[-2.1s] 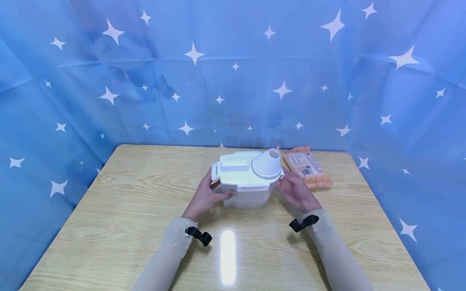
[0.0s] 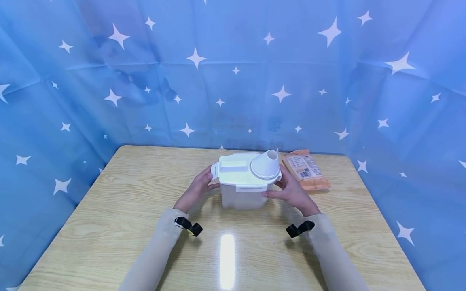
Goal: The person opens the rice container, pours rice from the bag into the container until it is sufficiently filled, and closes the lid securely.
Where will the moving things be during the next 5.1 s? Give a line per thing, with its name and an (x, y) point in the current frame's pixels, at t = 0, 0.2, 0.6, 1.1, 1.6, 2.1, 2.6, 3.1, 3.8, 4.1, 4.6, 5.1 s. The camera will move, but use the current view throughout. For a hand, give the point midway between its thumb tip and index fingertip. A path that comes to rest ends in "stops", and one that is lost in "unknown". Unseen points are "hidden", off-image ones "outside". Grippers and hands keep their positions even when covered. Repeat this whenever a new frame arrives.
left hand: (223, 168) (223, 168) (226, 171) (227, 171) (226, 172) (229, 178) (234, 179) (233, 177) (233, 175) (235, 178) stops
right hand: (270, 178) (269, 178) (270, 178) (270, 178) (270, 178) (282, 163) (278, 160) (278, 165) (277, 169) (279, 164) (275, 168) (273, 174)

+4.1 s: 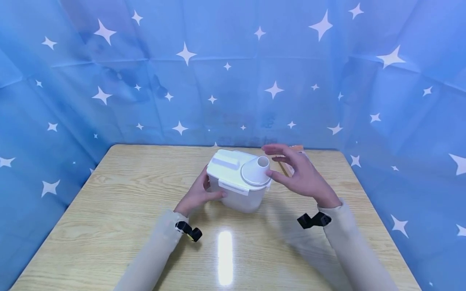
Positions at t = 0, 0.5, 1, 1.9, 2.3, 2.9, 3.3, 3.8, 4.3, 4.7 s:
left hand: (228, 176) (229, 180) (231, 177) (226, 177) (228, 181) (231, 177) (231, 175) (231, 186) (236, 188) (235, 186)
right hand: (271, 161) (267, 165) (265, 171) (261, 174) (260, 175) (256, 179) (252, 179) (254, 179) (252, 179) (246, 182)

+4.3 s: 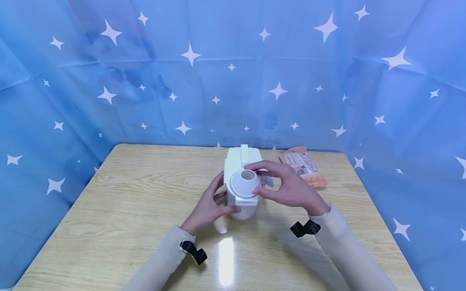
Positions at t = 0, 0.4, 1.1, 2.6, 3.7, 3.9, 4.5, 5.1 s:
left hand: (239, 189) (238, 187) (236, 188) (240, 191) (230, 184) (233, 186) (231, 179) (231, 178)
right hand: (256, 180) (250, 182) (259, 172) (261, 160) (264, 162) stops

